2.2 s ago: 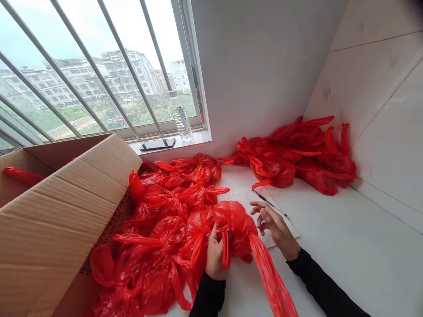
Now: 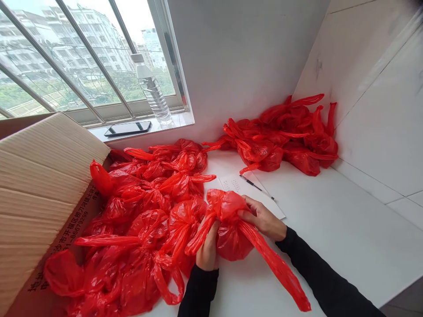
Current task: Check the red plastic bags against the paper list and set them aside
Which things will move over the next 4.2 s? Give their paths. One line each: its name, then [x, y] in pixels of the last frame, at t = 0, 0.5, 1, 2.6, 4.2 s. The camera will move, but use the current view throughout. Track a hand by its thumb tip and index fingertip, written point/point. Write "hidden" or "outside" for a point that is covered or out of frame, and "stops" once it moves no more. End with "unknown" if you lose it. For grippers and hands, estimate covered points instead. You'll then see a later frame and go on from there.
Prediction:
knotted red plastic bag: [229, 225] [235, 210] [228, 208] [231, 214] [139, 183]
left hand: [218, 218]/[216, 207] [236, 228]/[224, 202] [221, 217]/[219, 207] [225, 220]/[220, 203] [138, 179]/[122, 170]
right hand: [238, 214]/[230, 207] [244, 199]/[236, 196] [237, 218]/[230, 202] [249, 202]/[242, 194] [261, 194]/[250, 194]

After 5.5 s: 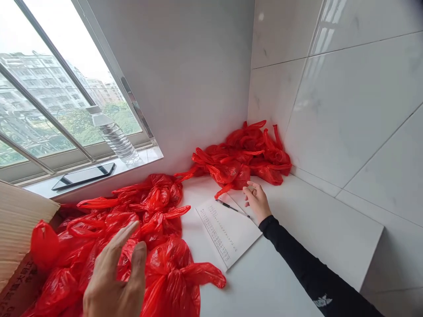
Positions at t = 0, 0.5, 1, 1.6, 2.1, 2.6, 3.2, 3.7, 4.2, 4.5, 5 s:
knotted red plastic bag: [233, 175] [242, 178] [207, 251] [205, 244] [204, 256] [204, 248] [205, 258] [207, 261] [219, 281] [220, 280] [203, 263]
left hand: [148, 244]/[138, 224] [213, 251]/[214, 240] [199, 257]/[201, 237] [191, 259]/[192, 239] [193, 260]/[188, 241] [196, 259]/[183, 237] [200, 259]/[199, 246] [203, 259]/[191, 239] [209, 256]/[210, 255] [202, 255]/[211, 259] [194, 259]/[189, 244]
right hand: [243, 187]/[246, 183] [252, 174]/[256, 178] [221, 225]/[218, 220] [222, 227]/[219, 221] [216, 239]/[212, 236] [217, 234]/[211, 234] [218, 237]/[216, 236] [219, 241]/[219, 238] [218, 249]/[211, 240] [215, 248]/[218, 250] [218, 243]/[214, 220]

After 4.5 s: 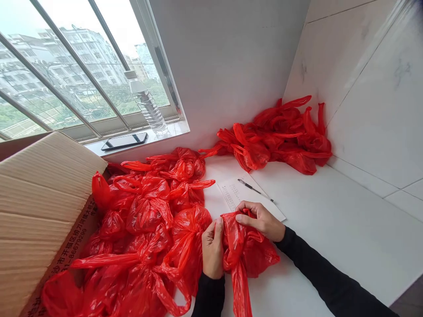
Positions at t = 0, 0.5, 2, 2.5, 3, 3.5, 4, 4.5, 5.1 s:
knotted red plastic bag: [246, 243] [229, 226] [232, 216] [232, 220] [229, 216] [226, 214] [232, 219] [235, 224] [238, 226]
left hand: [224, 221]/[230, 226] [217, 222]/[211, 210] [225, 226]/[216, 210] [219, 227]/[216, 218] [213, 227]/[211, 216] [219, 226]/[209, 211] [223, 224]/[217, 211] [217, 220]/[217, 210] [223, 220]/[227, 214]
right hand: [237, 217]/[239, 220] [239, 214]/[236, 194] [260, 197]/[255, 183] unknown

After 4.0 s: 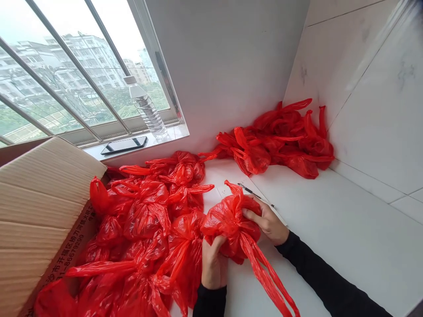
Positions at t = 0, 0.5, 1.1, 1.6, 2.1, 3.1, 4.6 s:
knotted red plastic bag: [231, 225] [234, 229] [238, 232] [240, 237] [232, 226] [235, 228] [226, 223]
left hand: [222, 230]/[216, 216] [216, 226]/[216, 214] [222, 226]/[226, 219] [226, 231]/[228, 223] [221, 233]/[217, 221] [220, 226]/[222, 215] [219, 228]/[212, 214]
right hand: [244, 207]/[239, 201] [242, 214]/[240, 214] [243, 216]/[241, 213] [243, 218]/[238, 217] [241, 213]/[238, 209] [244, 209]/[242, 210] [245, 213]/[244, 200]

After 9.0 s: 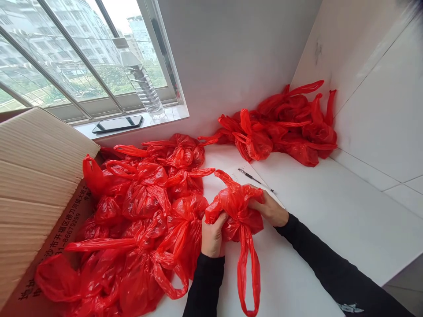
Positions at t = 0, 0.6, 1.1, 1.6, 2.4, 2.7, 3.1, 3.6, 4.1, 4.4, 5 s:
knotted red plastic bag: [235, 210] [236, 211] [232, 206] [232, 204] [231, 204] [237, 213] [238, 214] [240, 217] [233, 211] [230, 206] [230, 204]
left hand: [228, 210]/[224, 204] [230, 208]/[227, 199] [213, 202]/[214, 194] unknown
right hand: [244, 199]/[240, 199] [244, 196]/[244, 198] [246, 192]/[238, 185] [245, 193]/[238, 186] [247, 191]/[240, 177] [245, 193]/[241, 192] [243, 199]/[238, 193] [242, 199]/[238, 199] [246, 192]/[236, 187] [242, 197]/[235, 189] [241, 199]/[236, 185]

